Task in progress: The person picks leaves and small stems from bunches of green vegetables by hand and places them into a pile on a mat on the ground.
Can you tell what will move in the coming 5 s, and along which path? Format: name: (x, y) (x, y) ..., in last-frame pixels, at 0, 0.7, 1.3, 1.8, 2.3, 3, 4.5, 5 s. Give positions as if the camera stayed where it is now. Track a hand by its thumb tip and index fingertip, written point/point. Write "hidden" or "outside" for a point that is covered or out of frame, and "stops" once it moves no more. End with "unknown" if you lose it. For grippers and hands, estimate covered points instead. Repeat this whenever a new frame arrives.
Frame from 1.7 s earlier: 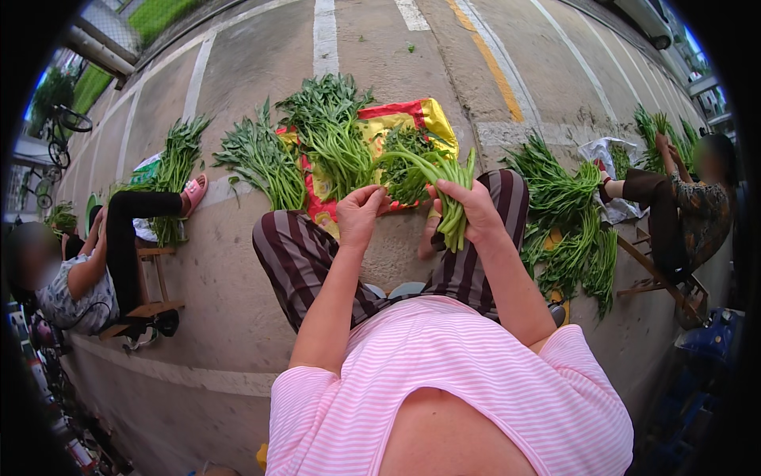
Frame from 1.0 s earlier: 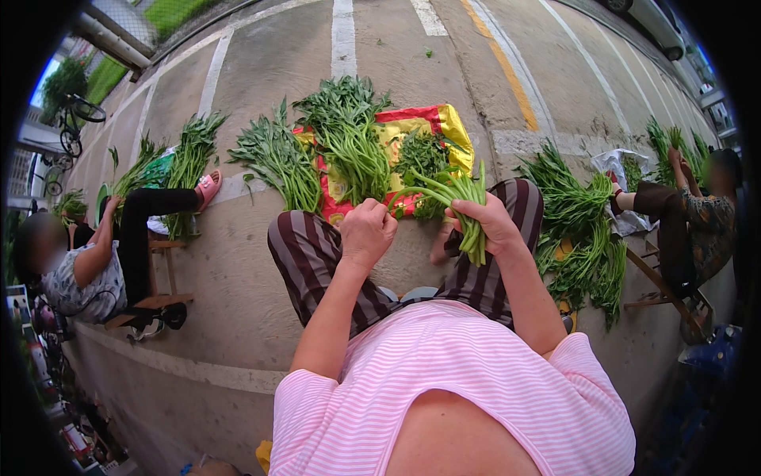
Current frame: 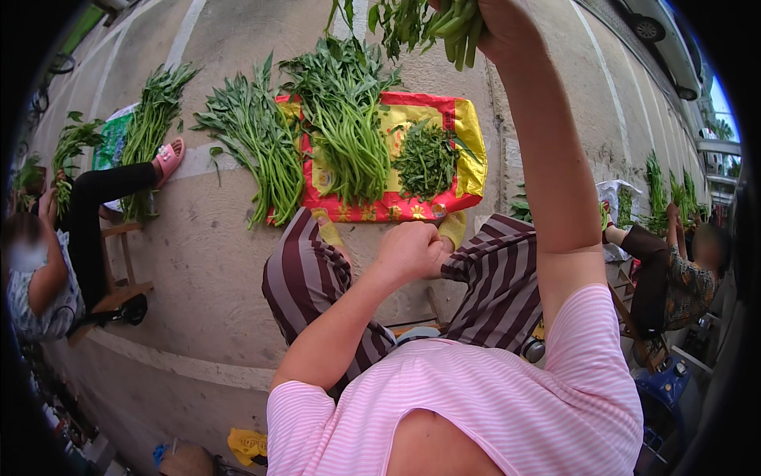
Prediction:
bunch of water spinach: (442, 19) (353, 117) (352, 130) (357, 138) stops
left hand: (437, 246)/(432, 244) (423, 282)/(428, 272) (421, 286)/(426, 276) (420, 282)/(424, 274) (460, 231)/(449, 201) (457, 263)/(451, 235) (443, 258)/(438, 226) (444, 259)/(439, 226)
right hand: outside (347, 140)/(358, 135) (354, 146)/(369, 144) (368, 139)/(375, 141) (418, 227)/(422, 231) (408, 212)/(407, 216) (430, 170)/(432, 156) (459, 148)/(463, 146)

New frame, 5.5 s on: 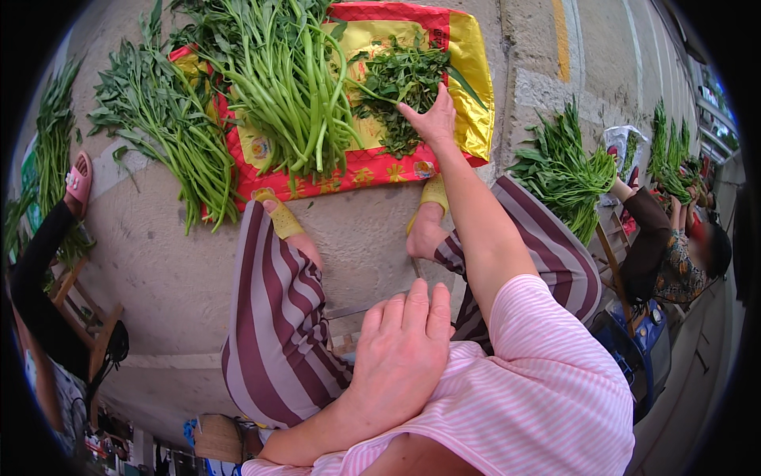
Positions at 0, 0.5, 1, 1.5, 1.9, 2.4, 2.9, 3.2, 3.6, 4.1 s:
left hand: (445, 334)/(438, 288) (445, 333)/(439, 287) (444, 333)/(437, 287) (445, 333)/(440, 288) (458, 342)/(457, 297) (173, 242)/(172, 241) (187, 195)/(172, 193) (200, 190)/(184, 186) (206, 188)/(192, 190) (214, 179)/(214, 180)
right hand: (403, 106)/(445, 84) (433, 107)/(463, 96) (428, 111)/(437, 96) (426, 123)/(434, 120) (407, 148)/(407, 145) (350, 193)/(349, 192) (246, 190)/(252, 170) (240, 173)/(256, 151) (233, 175)/(252, 149) (220, 182)/(233, 168)

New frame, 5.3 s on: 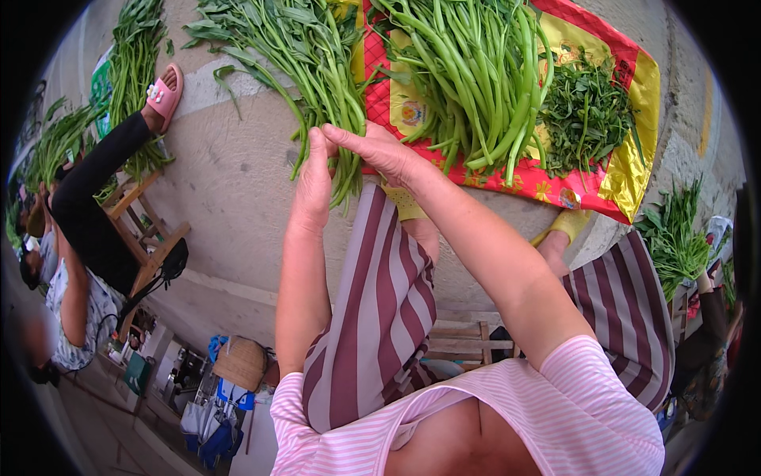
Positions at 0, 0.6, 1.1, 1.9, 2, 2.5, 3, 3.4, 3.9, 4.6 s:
bunch of water spinach: (323, 88) (367, 86) (368, 86) (357, 96) (348, 100) (361, 96) (363, 96) (363, 93) (338, 84) (230, 141)
left hand: (310, 133)/(341, 133) (346, 129)/(322, 120) (335, 141)/(323, 140) (303, 146)/(289, 138) (326, 151)/(312, 141) (324, 125)/(316, 126) (352, 137)/(356, 138) (353, 144)/(341, 131) (364, 116)/(312, 95) (333, 124)/(296, 103)
right hand: (327, 129)/(323, 133) (375, 107)/(375, 111) (370, 109)/(372, 118) (351, 115)/(346, 121) (347, 111)/(341, 116) (360, 112)/(358, 121) (363, 114)/(366, 126) (363, 119)/(364, 123) (332, 112)/(339, 119) (270, 185)/(286, 156)

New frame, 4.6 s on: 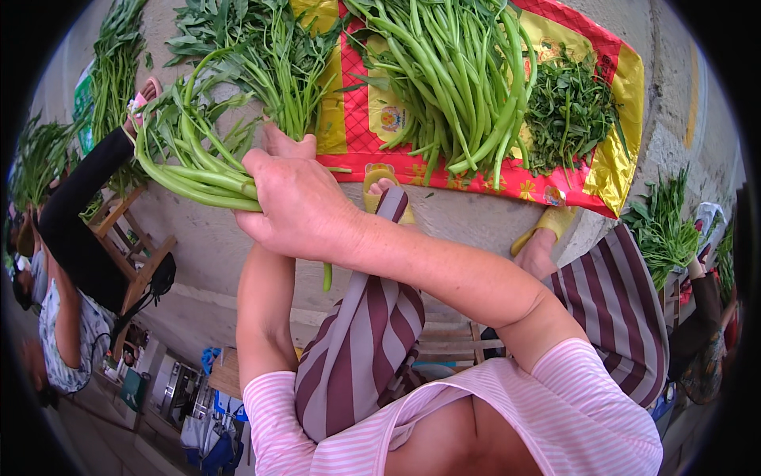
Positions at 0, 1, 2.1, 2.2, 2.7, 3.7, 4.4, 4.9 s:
bunch of water spinach: (202, 173) (320, 124) (686, 414) (670, 436) (635, 435) (587, 431) (577, 432) (709, 380)
left hand: (309, 138)/(271, 119) (345, 232)/(310, 217) outside (432, 474)/(433, 466) (446, 449)/(451, 438) (486, 412)/(492, 390) (511, 410)/(526, 387) (656, 452)/(683, 375)
right hand: (248, 209)/(262, 178) (327, 169)/(340, 183) (679, 419)/(675, 407) (659, 439)/(656, 429) (628, 437)/(622, 429) (577, 434)/(570, 427) (548, 440)/(545, 423) (640, 386)/(669, 326)

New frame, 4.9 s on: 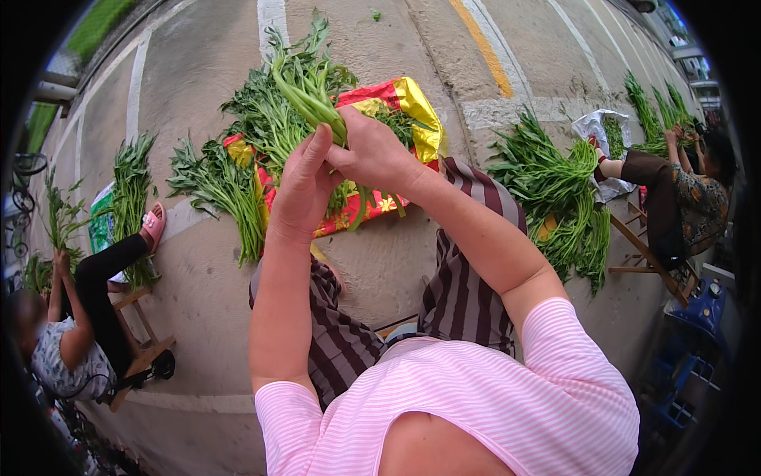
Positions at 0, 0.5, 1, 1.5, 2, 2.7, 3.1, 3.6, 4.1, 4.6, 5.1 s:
bunch of water spinach: (316, 105) (295, 117) (274, 117) (280, 114) (272, 126) (275, 119) (281, 120) (291, 116) (303, 113) (296, 118) (289, 127)
single water spinach stalk: hidden hidden hidden (312, 114) (353, 56) (408, 34) (407, 25) (381, 44) (355, 98) (363, 82) (357, 86)
left hand: (315, 127)/(340, 121) (315, 120)/(321, 112) (296, 111)/(295, 99) (307, 110)/(306, 100) (283, 109)/(291, 109) (287, 106)/(294, 106) (294, 106)/(305, 103) (304, 102)/(322, 100) (321, 114)/(327, 103) (318, 113)/(325, 105) (311, 113)/(313, 109)
right hand: (324, 145)/(343, 130) (312, 161)/(326, 126) (324, 141)/(326, 115) (322, 127)/(319, 122) (365, 75)/(361, 75) (418, 50)/(408, 50) (423, 49)/(411, 48) (381, 55)/(378, 56) (332, 108)/(336, 110) (357, 88)/(354, 97) (354, 94)/(350, 99)

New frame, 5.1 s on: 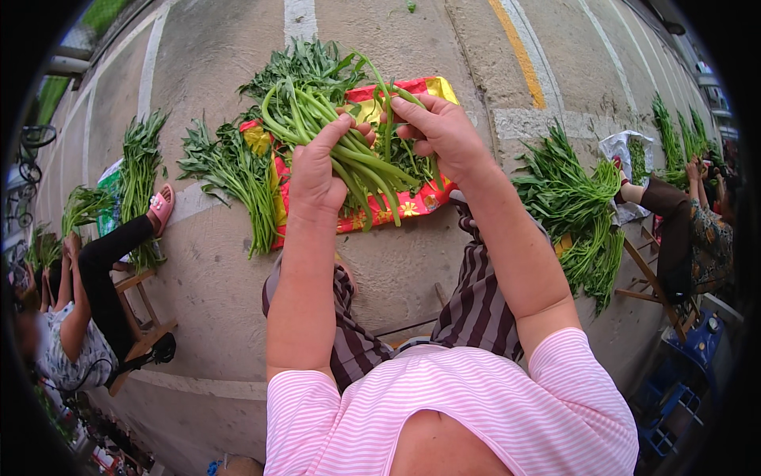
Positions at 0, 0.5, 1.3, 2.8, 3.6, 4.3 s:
bunch of water spinach: (319, 131) (328, 118) (329, 124) (316, 121) (325, 125) (349, 130)
single water spinach stalk: (400, 93) (401, 91) (415, 79) (410, 106) (422, 79) (416, 88)
left hand: (345, 118)/(347, 113) (380, 125)/(366, 113) (374, 134)/(364, 121) (352, 127)/(345, 115) (357, 127)/(353, 115) (381, 127)/(383, 120)
right hand: (396, 102)/(390, 106) (393, 101)/(389, 103) (408, 92)/(400, 86) (404, 124)/(403, 124) (420, 88)/(416, 92) (410, 93)/(399, 100)

